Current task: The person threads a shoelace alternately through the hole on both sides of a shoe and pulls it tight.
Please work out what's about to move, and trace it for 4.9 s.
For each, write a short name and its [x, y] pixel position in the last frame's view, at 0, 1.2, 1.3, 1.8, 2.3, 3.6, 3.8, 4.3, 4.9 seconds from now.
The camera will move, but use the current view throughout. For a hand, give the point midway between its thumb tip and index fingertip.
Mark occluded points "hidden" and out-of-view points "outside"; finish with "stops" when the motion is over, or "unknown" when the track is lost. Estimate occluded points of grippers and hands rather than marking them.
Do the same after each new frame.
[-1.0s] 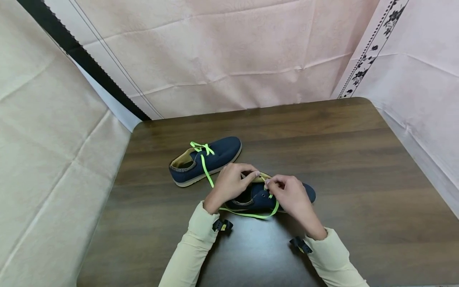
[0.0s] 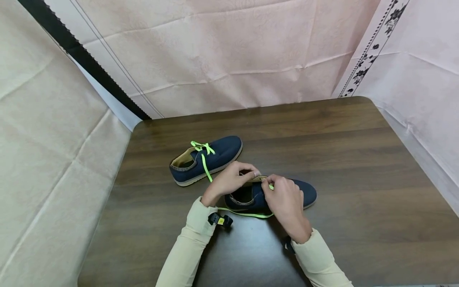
navy blue shoe: [263, 199] [273, 195] [274, 195] [275, 197] [275, 197] [281, 205] stops
neon green shoelace: [271, 187] [272, 185] [272, 185] [271, 187] [271, 186] [274, 190] [274, 190] [277, 192] [287, 210]
left hand: [257, 175] [248, 158] [244, 155] [234, 143] [230, 139] [242, 159] [252, 171] [279, 203] [284, 209]
right hand: [262, 183] [271, 188] [271, 189] [271, 192] [270, 194] [271, 213] [273, 216] [281, 222] [299, 229]

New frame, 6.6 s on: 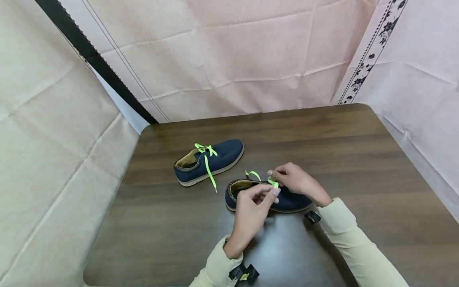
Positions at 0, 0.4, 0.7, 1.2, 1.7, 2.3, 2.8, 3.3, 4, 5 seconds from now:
left hand: [279, 191] [276, 180] [277, 175] [275, 169] [274, 171] [269, 173] [264, 181] [263, 178] [267, 181] [265, 184]

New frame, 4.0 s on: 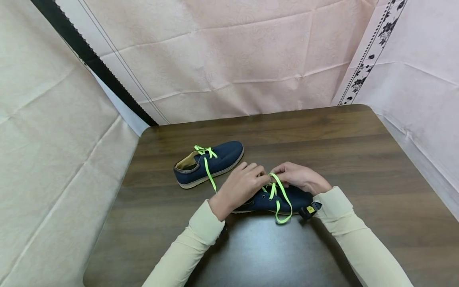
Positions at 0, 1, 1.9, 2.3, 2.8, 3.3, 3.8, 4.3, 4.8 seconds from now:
left hand: [267, 183] [264, 186] [261, 193] [257, 197] [249, 191] [243, 183] [239, 174] [239, 174] [243, 178]
right hand: [269, 183] [266, 179] [266, 178] [266, 179] [266, 181] [271, 179] [275, 180] [275, 201] [276, 201]

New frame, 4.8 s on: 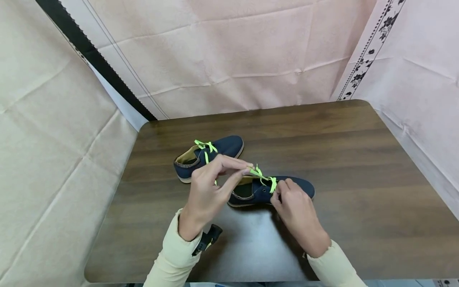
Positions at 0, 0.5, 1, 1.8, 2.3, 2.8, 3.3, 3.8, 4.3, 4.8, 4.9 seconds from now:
left hand: [246, 171] [266, 208] [268, 203] [261, 191] [262, 192] [262, 193] [262, 193] [264, 194] [264, 192] [262, 199] [262, 201]
right hand: [277, 195] [264, 203] [268, 194] [267, 185] [266, 182] [266, 183] [265, 190] [267, 189] [266, 185] [265, 178] [266, 176]

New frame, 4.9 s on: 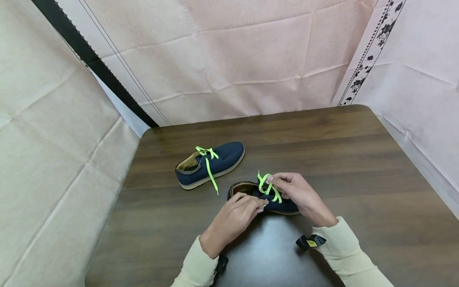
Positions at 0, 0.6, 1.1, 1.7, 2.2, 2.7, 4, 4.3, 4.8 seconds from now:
left hand: [262, 207] [261, 214] [257, 213] [255, 215] [250, 217] [239, 208] [221, 207] [212, 206] [218, 202]
right hand: [266, 182] [266, 178] [268, 187] [266, 189] [259, 192] [272, 194] [274, 196] [277, 197] [280, 199]

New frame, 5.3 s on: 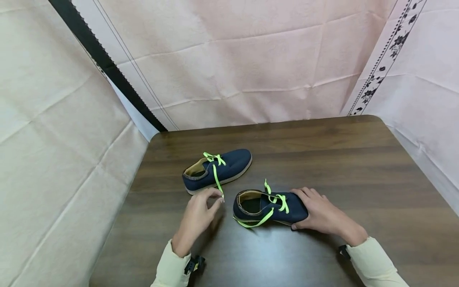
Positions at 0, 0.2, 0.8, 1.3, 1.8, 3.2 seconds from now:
navy blue shoe: [275, 207] [277, 207] [282, 190] [287, 171] [280, 159] [254, 171]
navy blue shoe: [217, 171] [217, 171] [218, 171] [217, 185] [233, 207] [254, 203]
neon green shoelace: [277, 202] [278, 201] [288, 186] [293, 168] [284, 155] [256, 165]
left hand: [222, 198] [214, 184] [206, 179] [203, 192] [215, 208] [237, 205]
right hand: [289, 209] [291, 209] [298, 198] [303, 182] [295, 167] [267, 170]

